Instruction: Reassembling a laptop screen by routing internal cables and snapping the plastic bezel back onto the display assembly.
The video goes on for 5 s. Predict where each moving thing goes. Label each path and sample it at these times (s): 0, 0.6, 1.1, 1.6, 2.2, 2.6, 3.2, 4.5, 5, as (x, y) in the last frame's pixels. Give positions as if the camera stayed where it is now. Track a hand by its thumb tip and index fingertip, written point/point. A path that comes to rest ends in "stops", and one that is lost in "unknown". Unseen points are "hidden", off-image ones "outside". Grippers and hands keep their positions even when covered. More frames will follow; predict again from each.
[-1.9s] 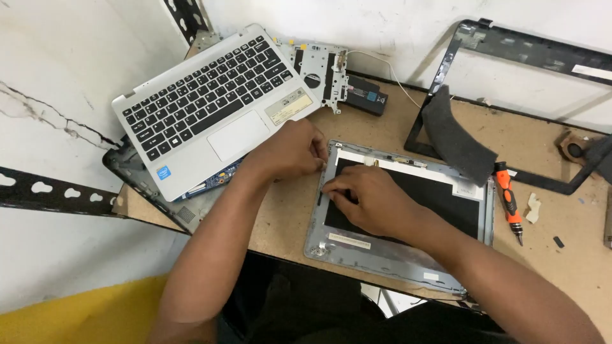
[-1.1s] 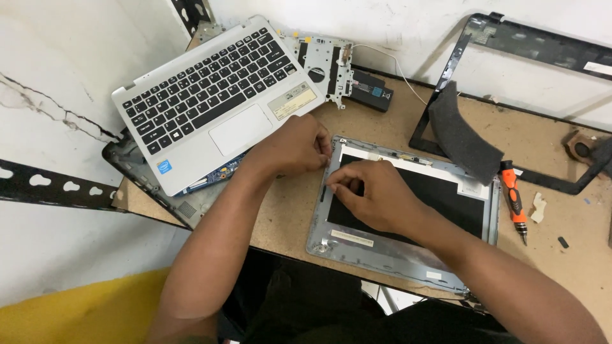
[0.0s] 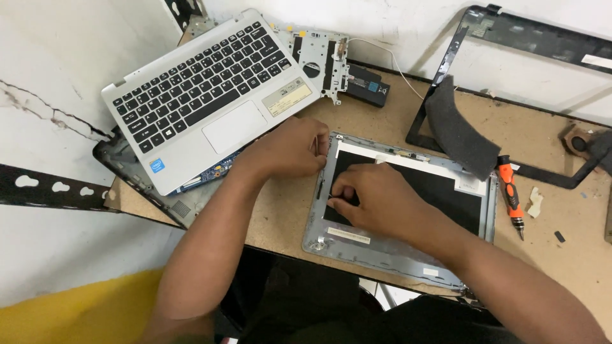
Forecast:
left hand: (324, 159)/(321, 161) (330, 173)/(321, 164) (306, 170)/(320, 162) (320, 145)/(321, 147) (325, 146)/(325, 145) (329, 143)/(330, 142) (331, 131)/(333, 143) (333, 140)/(333, 137) (332, 143)/(329, 142)
right hand: (334, 201)/(333, 197) (329, 197)/(328, 198) (331, 202)/(330, 202) (329, 201)/(324, 201) (331, 203)/(327, 203) (329, 205)/(326, 205) (331, 208)/(331, 207) (342, 149)/(345, 138) (344, 154)/(348, 141)

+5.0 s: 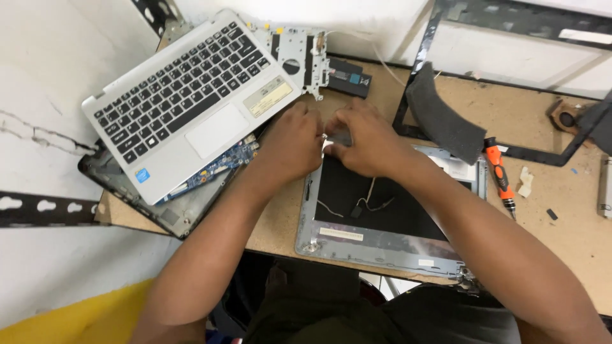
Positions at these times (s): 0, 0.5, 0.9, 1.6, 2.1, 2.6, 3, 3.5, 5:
black plastic screen bezel: (512, 75) (512, 75) (512, 75) (512, 75) (512, 75) (517, 89) (508, 85) (506, 85) (462, 112)
curved dark gray foam strip: (440, 117) (433, 111) (524, 78) (590, 182) outside stops
left hand: (317, 139)/(313, 138) (333, 135)/(325, 130) (344, 134)/(336, 132) (379, 156)/(367, 159) (381, 149)/(362, 155) (386, 155)/(368, 166) (385, 160)/(369, 170) (387, 166)/(367, 170) (391, 169)/(381, 163)
right hand: (330, 149)/(333, 135) (430, 153)/(444, 118) (537, 117)/(538, 105) (588, 168)/(606, 166) outside (605, 116)/outside (589, 114)/outside (587, 112)/outside (598, 93)/(604, 113)

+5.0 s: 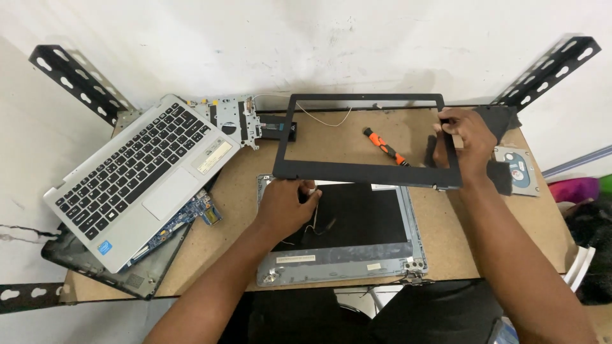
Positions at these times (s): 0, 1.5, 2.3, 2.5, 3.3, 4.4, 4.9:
black plastic screen bezel: (366, 137) (347, 234) (376, 79) (376, 89) (374, 94) (375, 100) (362, 101)
thin display cable with gold connector: (316, 212) (312, 208) (305, 204) (304, 205) (306, 204) (311, 205) (314, 207)
left hand: (320, 192)/(312, 189) (314, 183)/(303, 178) (313, 179)/(300, 181) (314, 179)/(299, 181) (315, 180)/(312, 183) (317, 191)/(305, 184) (317, 198)/(312, 183)
right hand: (438, 107)/(449, 119) (418, 205)/(428, 199) (417, 156)/(407, 172) (421, 155)/(410, 172) (416, 154)/(407, 171) (426, 154)/(421, 174) (416, 156)/(408, 176)

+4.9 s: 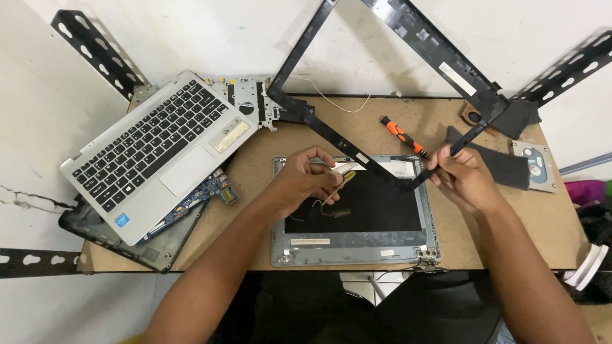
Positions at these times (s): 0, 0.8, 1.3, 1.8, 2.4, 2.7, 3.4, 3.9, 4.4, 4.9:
black plastic screen bezel: (387, 86) (401, 79) (414, 73) (360, 146) (347, 167) (348, 166) (346, 176) (350, 200) (362, 204) (362, 207)
thin display cable with gold connector: (335, 191) (336, 188) (331, 183) (328, 213) (326, 248) (328, 254) (325, 256) (319, 263) (313, 269) (307, 277)
left hand: (340, 181)/(334, 167) (343, 177)/(345, 177) (340, 166)/(341, 171) (335, 213)/(337, 219) (336, 248)/(340, 251) (335, 253)/(337, 259) (334, 259)/(321, 260) (329, 255)/(327, 264) (333, 262)/(334, 246) (309, 282)/(302, 285)
right hand: (440, 146)/(429, 165) (442, 145)/(428, 163) (446, 145)/(432, 159) (433, 155)/(421, 157) (419, 165)/(415, 174) (419, 164)/(414, 165) (415, 168)/(409, 168) (425, 186)/(415, 181) (429, 198)/(422, 183) (429, 203)/(419, 181)

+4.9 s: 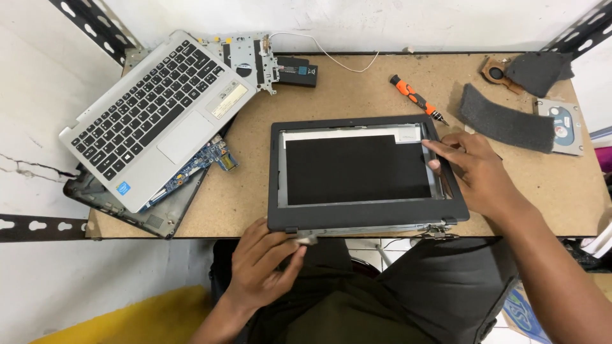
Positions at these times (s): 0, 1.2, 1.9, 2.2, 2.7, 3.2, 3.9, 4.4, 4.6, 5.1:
black plastic screen bezel: (363, 172) (357, 170) (355, 161) (354, 162) (358, 164) (357, 143) (348, 119) (359, 95) (358, 60) (342, 82)
orange and black screwdriver: (417, 98) (417, 98) (417, 98) (417, 98) (417, 98) (425, 87) (437, 74) stops
thin display cable with gold connector: (302, 241) (307, 233) (313, 243) (322, 238) (313, 238) (314, 238) (322, 232) (323, 218) stops
left hand: (304, 246)/(298, 249) (300, 241)/(306, 238) (303, 248)/(314, 246) (316, 252)/(326, 246) (285, 245)/(292, 238) (283, 245)/(299, 237) (296, 232)/(301, 231) (300, 224)/(303, 224) stops
right hand: (435, 167)/(425, 144) (360, 233)/(340, 212) (377, 221)/(358, 204) (375, 222)/(357, 205) (370, 222)/(355, 210) (374, 200)/(356, 189) (362, 174)/(348, 165) (387, 137)/(361, 123) (372, 103)/(356, 95) (353, 132)/(339, 125)

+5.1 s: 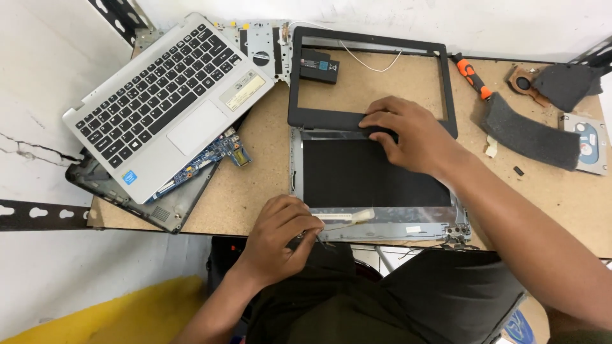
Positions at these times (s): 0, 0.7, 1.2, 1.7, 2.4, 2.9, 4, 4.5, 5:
thin display cable with gold connector: (338, 226) (332, 224) (335, 223) (326, 223) (317, 216) (306, 208) (313, 213) (307, 219) (299, 216)
left hand: (320, 228)/(320, 228) (318, 232)/(318, 230) (315, 230)/(317, 229) (305, 226)/(307, 222) (291, 214)/(297, 213) (278, 206)/(284, 203) (294, 218)/(299, 218) (290, 217)/(292, 218) (279, 213)/(281, 215)
right hand: (375, 135)/(361, 126) (325, 195)/(311, 186) (311, 186)/(296, 169) (309, 187)/(294, 167) (307, 183)/(298, 169) (307, 184)/(298, 170) (306, 184)/(299, 174) (298, 179)/(298, 174) (298, 174)/(299, 172)

